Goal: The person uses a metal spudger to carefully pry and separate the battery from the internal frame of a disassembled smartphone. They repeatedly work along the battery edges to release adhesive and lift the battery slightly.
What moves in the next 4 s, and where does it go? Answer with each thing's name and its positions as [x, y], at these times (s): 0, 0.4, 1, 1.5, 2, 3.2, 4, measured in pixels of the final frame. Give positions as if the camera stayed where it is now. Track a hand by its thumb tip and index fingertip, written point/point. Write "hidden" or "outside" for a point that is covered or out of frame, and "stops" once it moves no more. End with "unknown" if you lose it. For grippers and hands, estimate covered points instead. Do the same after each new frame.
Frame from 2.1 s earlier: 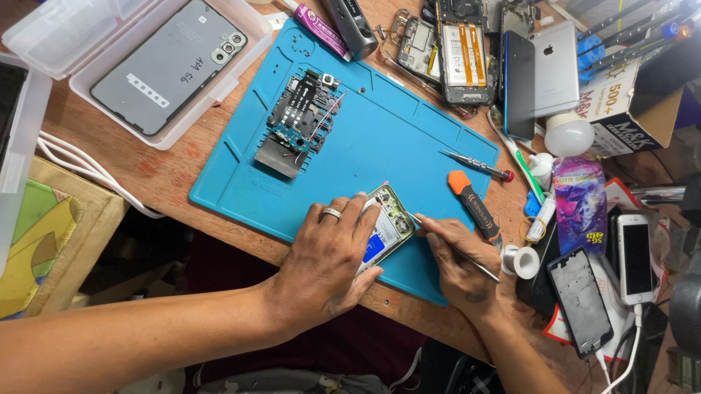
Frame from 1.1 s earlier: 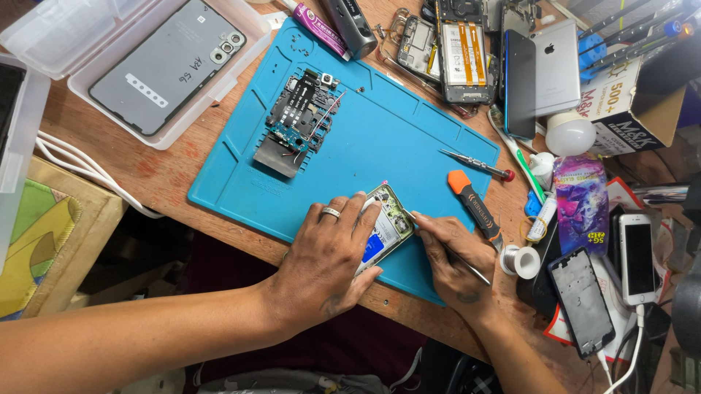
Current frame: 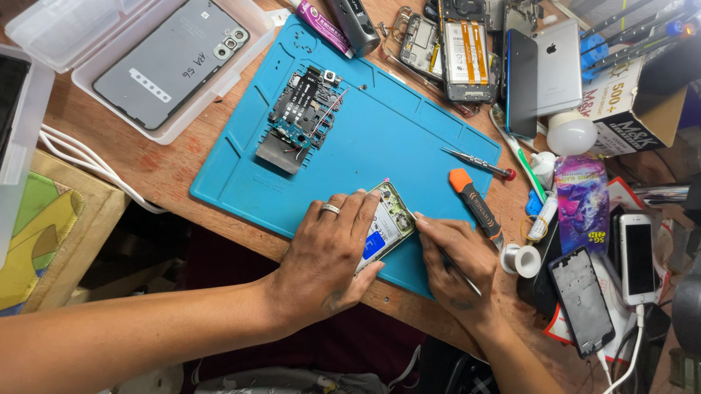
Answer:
metal spudger: [446, 255] [449, 245] [446, 240] [443, 235] [436, 221] [457, 201] [464, 195]
left hand: [378, 268]/[371, 194] [378, 269]/[373, 196] [378, 272]/[372, 198] [379, 271]/[373, 197] [377, 272]/[372, 197] [389, 274]/[371, 196] [404, 184]/[388, 185]
right hand: [421, 231]/[419, 216] [423, 229]/[418, 212] [418, 224]/[415, 207] [416, 219]/[414, 200] [410, 206]/[404, 188] [439, 194]/[428, 179] [448, 186]/[430, 172]

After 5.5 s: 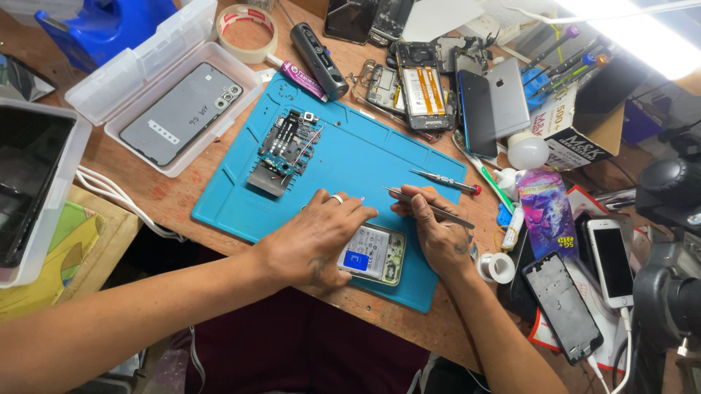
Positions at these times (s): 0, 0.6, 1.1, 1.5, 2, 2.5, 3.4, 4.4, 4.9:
metal spudger: [430, 209] [430, 210] [423, 225] [426, 220] [422, 219] [422, 220] [423, 219] [441, 249] [439, 249]
left hand: [341, 277]/[371, 213] [326, 263]/[342, 187] [353, 232]/[353, 202] [383, 227]/[365, 218] [382, 222]/[370, 219] [365, 226]/[370, 212] [344, 285]/[353, 208] stops
right hand: [419, 200]/[402, 191] [417, 203]/[403, 193] [403, 216]/[392, 208] [409, 211]/[397, 202] [405, 212]/[396, 200] [405, 212]/[396, 202] [402, 213]/[395, 202] [418, 244]/[412, 233] [415, 247]/[407, 239]

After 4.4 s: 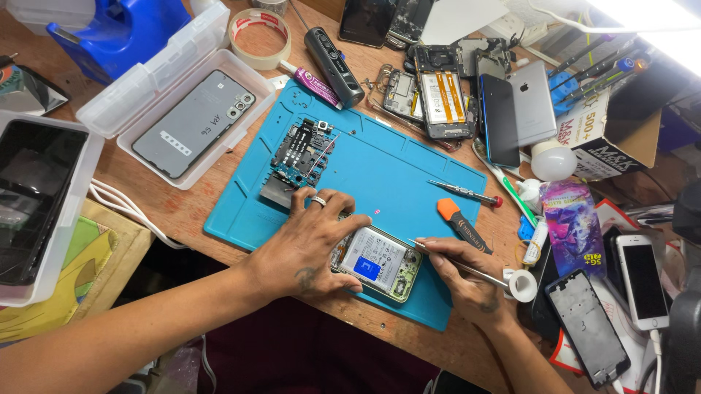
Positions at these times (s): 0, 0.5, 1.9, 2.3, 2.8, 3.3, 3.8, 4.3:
metal spudger: [459, 264] [458, 264] [449, 260] [441, 257] [430, 251] [425, 247] [417, 241] [407, 238]
left hand: [357, 303]/[368, 222] [357, 299]/[367, 221] [357, 299]/[365, 220] [356, 299]/[364, 221] [356, 300]/[365, 220] [356, 302]/[363, 212] [354, 305]/[364, 201] [355, 304]/[363, 203]
right hand: [436, 258]/[428, 247] [432, 261]/[424, 253] [422, 255]/[414, 245] [415, 255]/[407, 242] [407, 251]/[397, 235] [402, 248]/[391, 233] [395, 243]/[383, 228] [385, 239]/[371, 224]

